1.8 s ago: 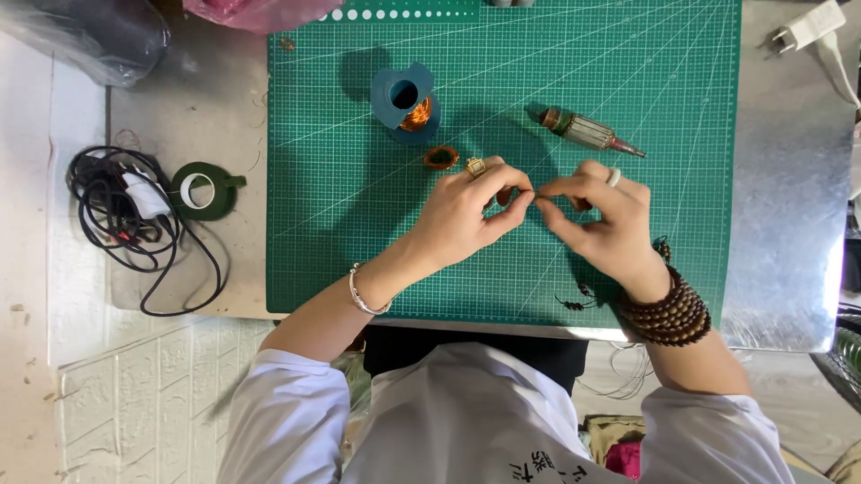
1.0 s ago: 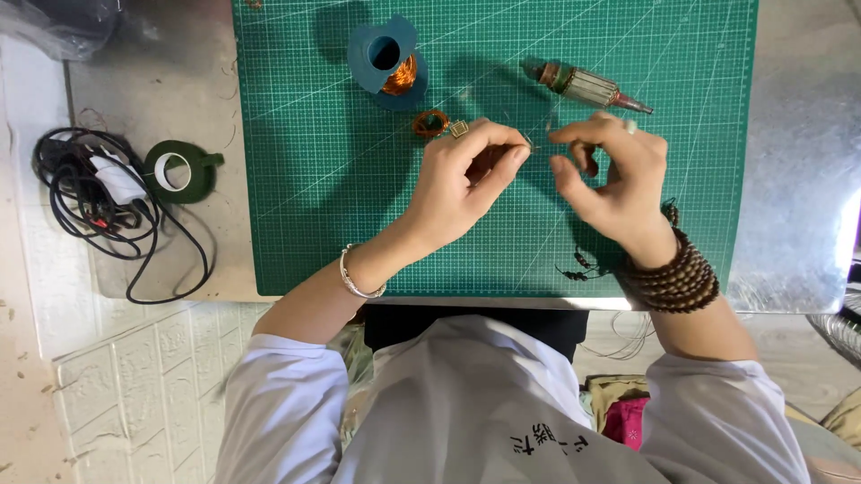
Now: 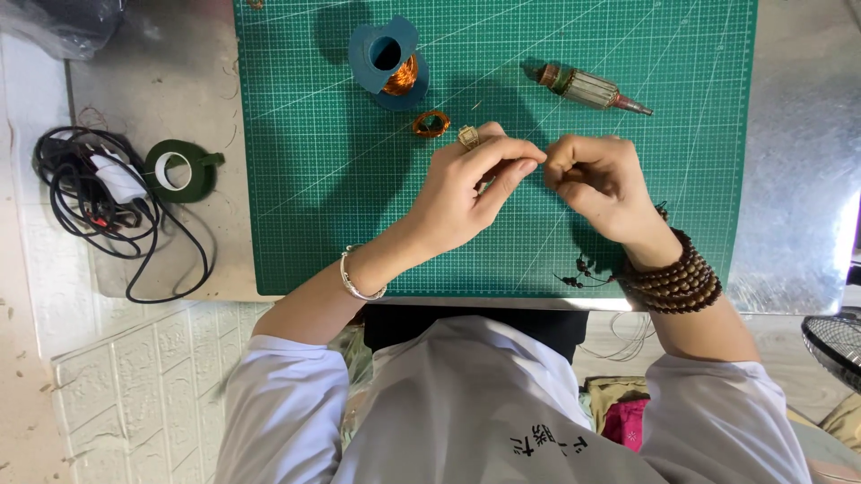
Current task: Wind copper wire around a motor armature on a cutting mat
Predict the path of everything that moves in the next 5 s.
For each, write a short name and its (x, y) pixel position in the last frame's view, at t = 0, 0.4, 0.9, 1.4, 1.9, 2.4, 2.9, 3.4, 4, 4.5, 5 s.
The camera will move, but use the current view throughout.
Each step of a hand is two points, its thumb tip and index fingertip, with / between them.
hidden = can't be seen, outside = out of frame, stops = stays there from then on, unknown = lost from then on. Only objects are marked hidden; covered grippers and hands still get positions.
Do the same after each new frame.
thin copper wire strand: (543, 163) (552, 169) (542, 167) (539, 165) (541, 160) (537, 159) (544, 157) (538, 157) (533, 129) (530, 143) (537, 137)
left hand: (528, 159)/(541, 157) (535, 176)/(545, 169) (534, 168)/(539, 165) (532, 163)/(533, 157) (532, 162)/(542, 158) (528, 158)/(539, 154) (532, 165)/(542, 159) (528, 158)/(541, 154) (521, 153)/(531, 151) (516, 144)/(521, 138) (522, 149)/(532, 148)
right hand: (555, 184)/(556, 193) (564, 174)/(562, 184) (544, 177)/(544, 179) (537, 177)/(539, 169) (544, 167)/(550, 173) (538, 164)/(541, 168) (545, 152)/(545, 152) (538, 166)/(546, 167) (582, 143)/(577, 143) (535, 161)/(534, 139) (554, 164)/(557, 162)

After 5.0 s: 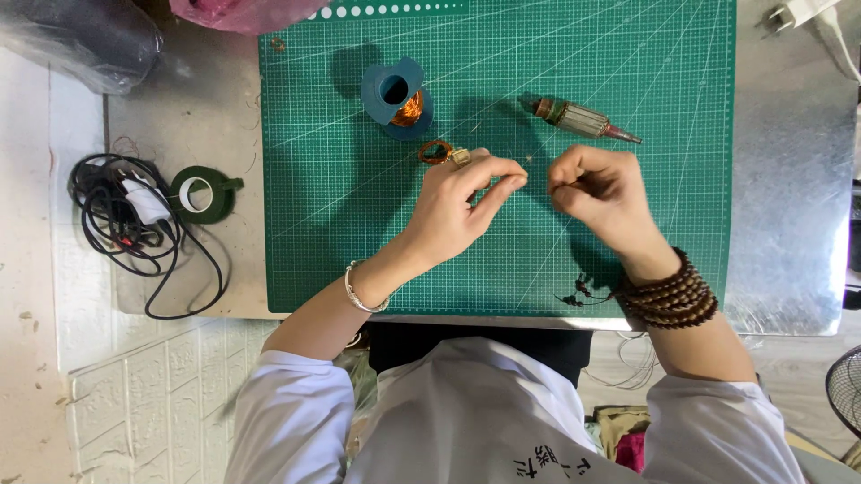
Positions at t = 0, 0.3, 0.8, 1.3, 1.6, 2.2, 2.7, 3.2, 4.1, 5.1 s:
thin copper wire strand: (533, 164) (552, 150) (529, 172) (533, 182) (536, 187) (538, 175) (533, 184) (530, 188) (530, 206) (536, 168)
left hand: (519, 175)/(528, 174) (512, 168)/(514, 161) (521, 176)/(527, 173) (522, 180)/(531, 176) (524, 185)/(524, 186) (514, 178)/(535, 177) (521, 187)/(518, 183) (520, 187)/(503, 199) (526, 205)/(500, 227) (511, 177)/(487, 209)
right hand: (550, 189)/(553, 188) (616, 140)/(613, 137) (538, 174)/(536, 178) (534, 182)/(538, 185) (539, 183)/(544, 190) (540, 181)/(541, 179) (538, 183)/(539, 181) (536, 188)/(536, 185) (546, 197)/(546, 205) (573, 159)/(570, 172)

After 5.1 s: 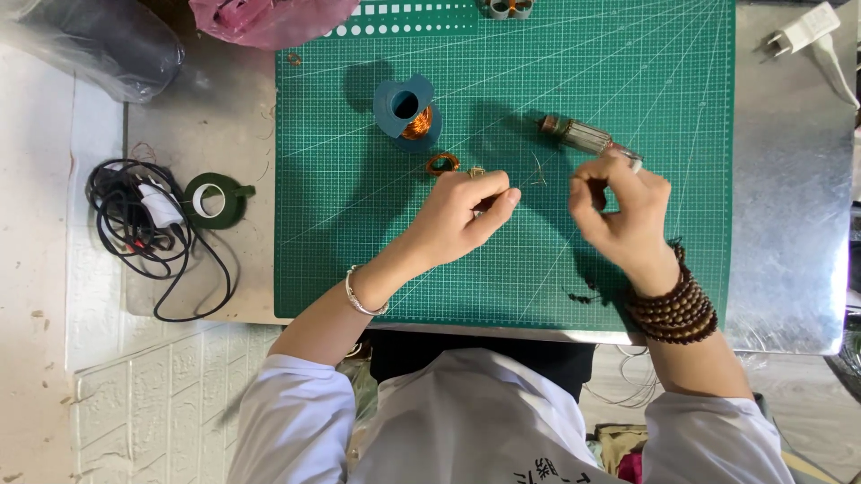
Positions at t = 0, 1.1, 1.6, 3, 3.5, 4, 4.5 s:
thin copper wire strand: (541, 181) (527, 203) (531, 206) (539, 206) stops
right hand: (576, 174)/(573, 186) (528, 205)/(528, 205) (538, 207)/(535, 211) (559, 207)/(553, 211) (559, 201)/(558, 208) (542, 209)/(543, 204) (551, 209)/(545, 211)

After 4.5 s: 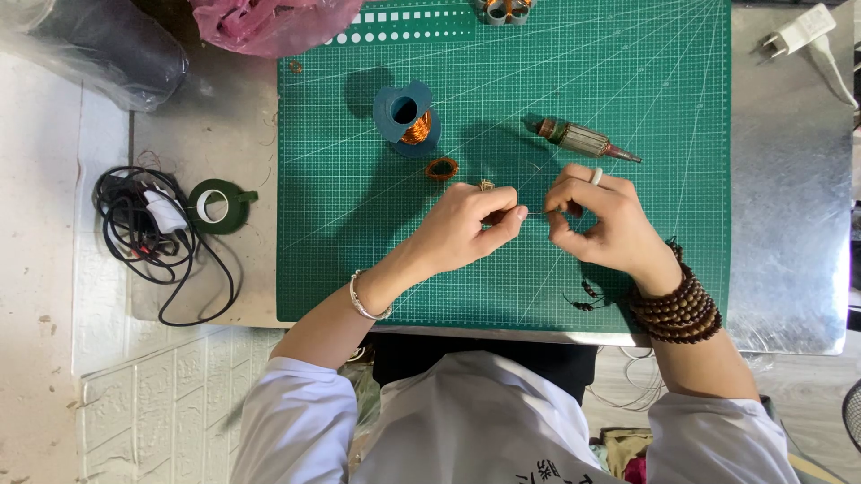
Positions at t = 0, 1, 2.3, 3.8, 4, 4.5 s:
thin copper wire strand: (537, 212) (543, 186) (534, 215) (539, 214) stops
left hand: (522, 206)/(495, 233) (518, 202)/(493, 229) (523, 208)/(502, 232) (529, 213)/(530, 207) (529, 211)/(526, 212) (530, 208)/(519, 223)
right hand: (549, 211)/(544, 214) (576, 189)/(572, 194) (536, 214)/(537, 215) (551, 211)/(550, 221) (552, 210)/(554, 217) (560, 209)/(560, 213)

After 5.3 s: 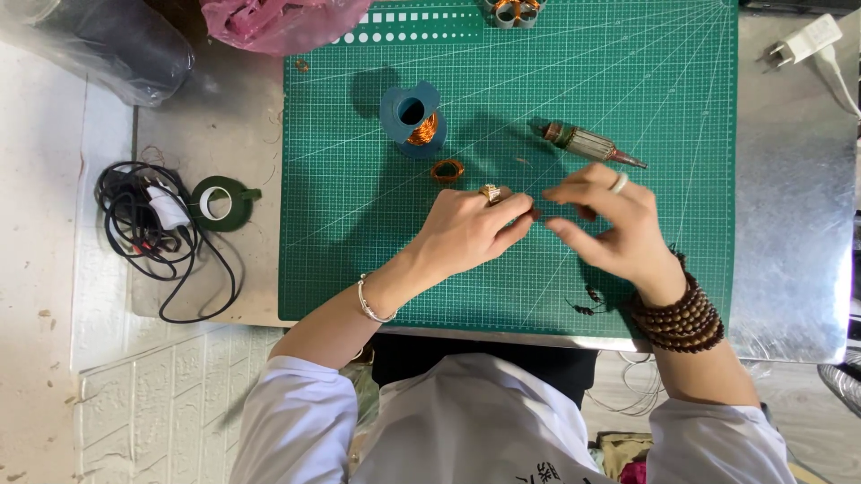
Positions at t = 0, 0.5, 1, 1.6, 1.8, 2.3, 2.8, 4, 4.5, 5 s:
thin copper wire strand: (538, 211) (541, 204) (547, 205) (559, 186) (539, 197) (542, 201) (545, 184) (540, 194) (540, 204) (540, 208)
left hand: (533, 211)/(525, 217) (530, 210)/(527, 213) (531, 207)/(528, 213) (527, 200)/(518, 199) (533, 206)/(522, 201) (531, 209)/(534, 204) (521, 195)/(533, 195) (530, 204)/(539, 199) (531, 205)/(540, 203) (534, 209)/(541, 207)
right hand: (547, 214)/(546, 200) (544, 205)/(543, 205) (557, 199)/(554, 204) (618, 175)/(612, 183) (599, 185)/(600, 193) (549, 205)/(550, 202) (558, 197)/(559, 208) (551, 192)/(542, 186) (539, 213)/(537, 197) (537, 216)/(536, 209)

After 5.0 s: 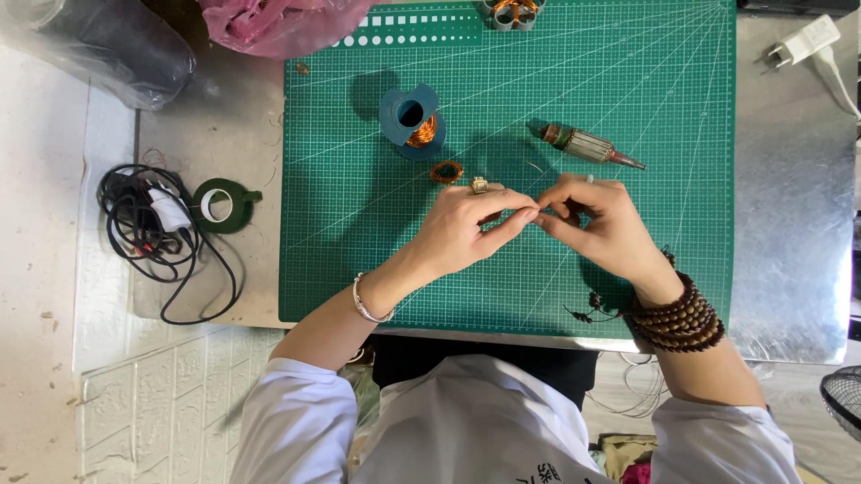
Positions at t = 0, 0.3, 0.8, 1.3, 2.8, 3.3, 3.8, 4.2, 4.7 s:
thin copper wire strand: (538, 210) (540, 209) (546, 206) (549, 192) (536, 213) (544, 201) (534, 217) (546, 212) (548, 195)
left hand: (532, 211)/(539, 208) (531, 210)/(540, 209) (530, 212)/(539, 209) (532, 212)/(538, 210) (528, 216)/(533, 226) (527, 210)/(539, 198) (528, 214)/(521, 221) (524, 208)/(512, 225) (517, 205)/(506, 219)
right hand: (536, 218)/(535, 211) (534, 221)/(530, 210) (551, 208)/(555, 204) (583, 184)/(586, 191) (536, 214)/(538, 214) (545, 205)/(542, 207) (550, 206)/(548, 212) (578, 186)/(580, 194) (618, 159)/(624, 168)

